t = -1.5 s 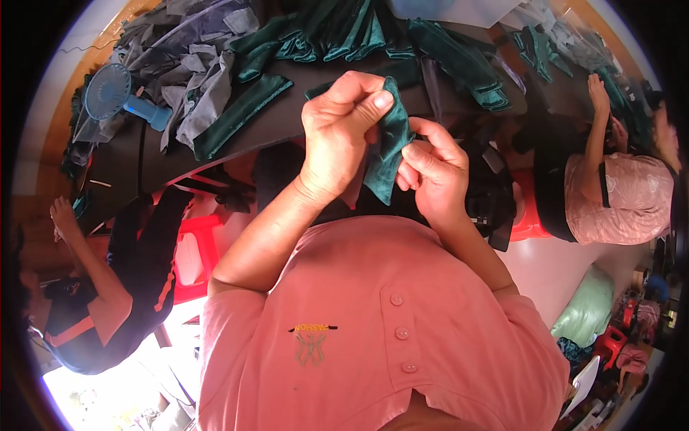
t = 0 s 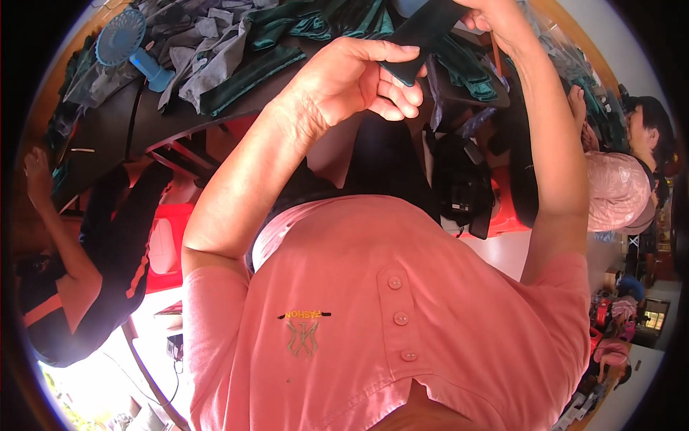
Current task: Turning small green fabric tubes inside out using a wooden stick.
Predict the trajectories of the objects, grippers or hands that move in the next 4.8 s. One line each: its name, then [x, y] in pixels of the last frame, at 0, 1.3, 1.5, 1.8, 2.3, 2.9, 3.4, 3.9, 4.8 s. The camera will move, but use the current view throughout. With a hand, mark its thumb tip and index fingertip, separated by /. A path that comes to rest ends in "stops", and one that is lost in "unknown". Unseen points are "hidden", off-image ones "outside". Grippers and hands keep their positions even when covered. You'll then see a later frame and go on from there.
wooden stick: [496, 52] [475, 54] [472, 86] [452, 117] [421, 136] [421, 132] [420, 130] [402, 127] [402, 128]
green velvet tube: [424, 34] [246, 73] stops
green velvet tube: [381, 66] [381, 66] [381, 66] [386, 62] [383, 62] [378, 60] [369, 62] [362, 63] [377, 58]
left hand: [413, 50]/[414, 71] [253, 63]/[249, 61] [364, 73]/[367, 65] [366, 67]/[366, 63] [359, 66]/[361, 62] [357, 54]/[357, 54] [343, 54]/[341, 52] [345, 60]/[343, 60] [366, 75]/[366, 74]
right hand: outside outside/[437, 17] [473, 54]/[453, 77] [460, 101]/[439, 127] [421, 121]/[415, 141] [415, 117]/[409, 136] [416, 116]/[411, 135] [398, 114]/[391, 132] [390, 82]/[381, 100]

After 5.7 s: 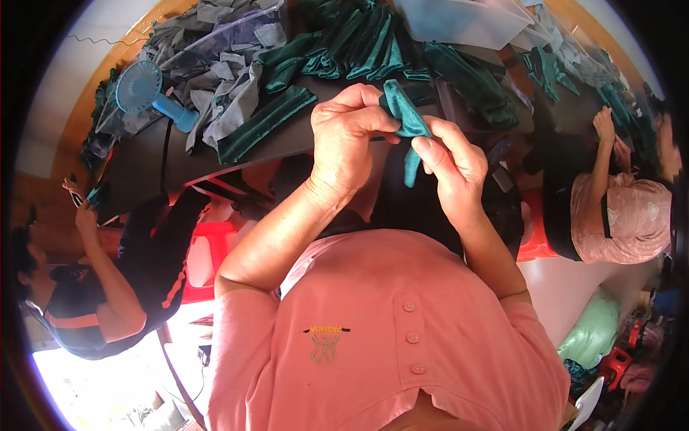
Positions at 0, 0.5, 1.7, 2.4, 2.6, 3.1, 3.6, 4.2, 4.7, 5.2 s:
green velvet tube: [407, 121] [415, 132] [404, 161] [407, 171] [406, 175] [407, 167] [414, 174] [419, 162] [421, 161] [414, 144]
left hand: [391, 119]/[391, 105] [388, 104]/[398, 89] [392, 113]/[393, 104] [409, 128]/[412, 119] [409, 129]/[411, 118] [410, 127]/[412, 116] [417, 135]/[419, 129] [415, 123]/[419, 116] [427, 125]/[425, 116] [409, 117]/[405, 110]
right hand: [418, 142]/[417, 123] [426, 151]/[425, 137] [422, 174]/[416, 139] [425, 183]/[420, 148] [426, 182]/[417, 148] [420, 178]/[417, 146] [427, 184]/[425, 152] [431, 178]/[429, 149] [434, 171]/[428, 138] [433, 169]/[427, 151]

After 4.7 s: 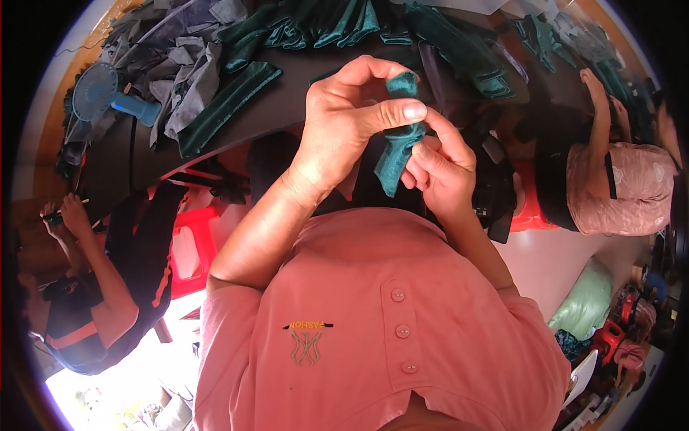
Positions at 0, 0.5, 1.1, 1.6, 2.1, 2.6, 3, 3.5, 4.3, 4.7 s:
wooden stick: hidden hidden [341, 2] [488, 50] [445, 24] [222, 46] [306, 48] [443, 89] [455, 58] [436, 14]
green velvet tube: [401, 135] [391, 115] [368, 108] [362, 87] [326, 43] [215, 103] [223, 103] stops
green velvet tube: [374, 57] [374, 57] [374, 57] [374, 57] [374, 57] [374, 57] [374, 57] [392, 53] [397, 44] [388, 48]
left hand: [406, 93]/[403, 83] [382, 85]/[378, 77] [371, 76]/[371, 58] [347, 36]/[392, 53] [292, 71]/[305, 90] [196, 130]/[193, 143] [180, 119]/[173, 125] [366, 69]/[368, 61] [357, 69]/[357, 61] [379, 56]/[378, 35]
right hand: [417, 145]/[409, 107] [415, 143]/[408, 122] [361, 45]/[358, 37] outside outside [246, 56]/[243, 52] outside [443, 82]/[427, 106] [423, 69]/[415, 44] [393, 58]/[406, 48]

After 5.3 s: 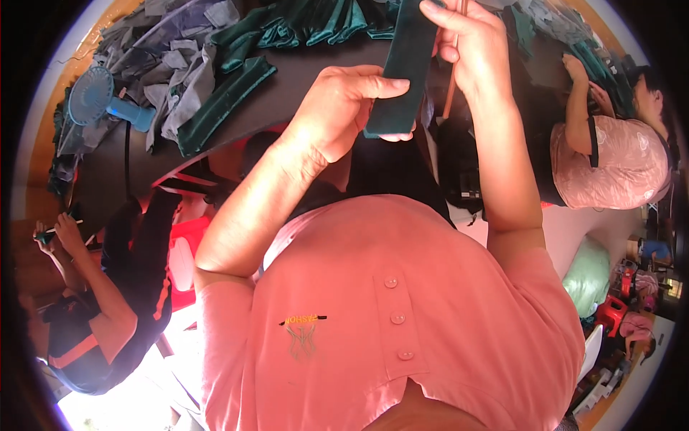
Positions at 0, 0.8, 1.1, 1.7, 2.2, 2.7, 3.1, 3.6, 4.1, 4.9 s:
wooden stick: [456, 54] [268, 43] [227, 52] [380, 3] [457, 49] [416, 109] [488, 2] outside [498, 59] [494, 47]
green velvet tube: [405, 65] [227, 78] [218, 105] [227, 102] stops
small bunch of green velvet tubes: hidden hidden hidden hidden [430, 51] [403, 40] [396, 36] [407, 71] [429, 76] [428, 57]
left hand: [405, 82]/[411, 92] [194, 107]/[204, 118] [186, 132]/[188, 144] [173, 133]/[166, 132] [419, 52]/[417, 53] [401, 22]/[408, 22] [402, 35]/[412, 19] [416, 51]/[430, 64] [425, 39]/[445, 70] [423, 66]/[427, 100]
right hand: [433, 7]/[435, 15] [285, 32]/[283, 29] [248, 61]/[241, 56] [385, 31]/[401, 30] [458, 65]/[471, 62] [429, 95]/[437, 84] [435, 18]/[433, 3] [433, 25]/[421, 12] [448, 12]/[451, 8] [462, 6]/[469, 11]

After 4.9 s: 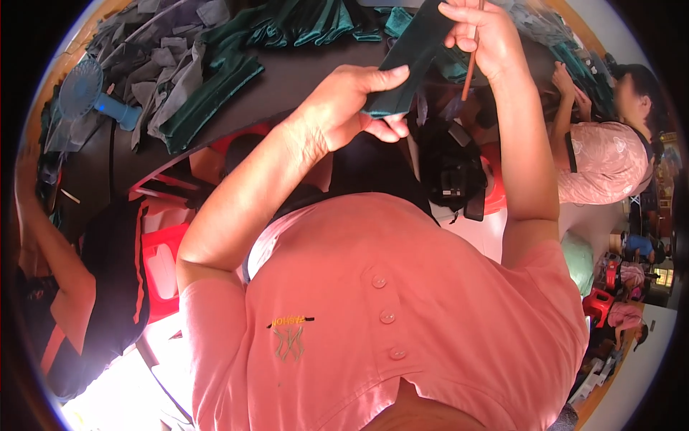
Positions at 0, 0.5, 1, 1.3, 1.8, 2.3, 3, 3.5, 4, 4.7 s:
wooden stick: [474, 48] [465, 16] [458, 10] [452, 11] [462, 52] [400, 54] [212, 61] [451, 13] [409, 9] [402, 5]
small bunch of green velvet tubes: [409, 59] [395, 68] [402, 75] [399, 80] [398, 69] [278, 61] [204, 117] [212, 106] stops
left hand: [404, 68]/[407, 100] [395, 29]/[399, 32] [412, 57]/[413, 44] [417, 66]/[417, 54] [381, 48]/[399, 77] [232, 85]/[228, 109] [174, 136]/[164, 142] [255, 86]/[255, 78] [404, 56]/[396, 44] [405, 51]/[396, 41]
right hand: [443, 10]/[451, 15] [412, 44]/[422, 37] [416, 44]/[416, 29] [415, 41]/[405, 18] [426, 18]/[429, 22] [330, 9]/[343, 9] [239, 72]/[242, 64] [435, 30]/[441, 30] [408, 33]/[413, 27] [406, 29]/[409, 24]

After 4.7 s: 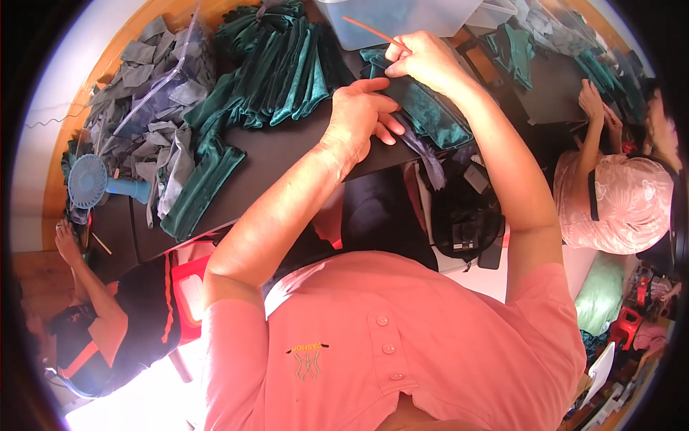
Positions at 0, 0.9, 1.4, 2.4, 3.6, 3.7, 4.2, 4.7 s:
wooden stick: [388, 39] [423, 30] [442, 48] [417, 74] [461, 113] [457, 116] [446, 113] [263, 145]
small bunch of green velvet tubes: [422, 106] [388, 81] [350, 126] [334, 168] [385, 129] [383, 127] [370, 132] [172, 176]
left hand: [391, 104]/[386, 86] [390, 78]/[390, 77] [345, 84]/[327, 73] [343, 121]/[318, 99] [375, 121]/[388, 154] [370, 124]/[375, 160] [353, 151]/[357, 170] [151, 202]/[144, 194]
right hand: [396, 69]/[399, 61] [408, 80]/[395, 57] [389, 74]/[370, 52] [348, 107]/[329, 72] [413, 55]/[404, 45] [414, 60]/[407, 51] [404, 64]/[404, 57] [194, 119]/[194, 124]

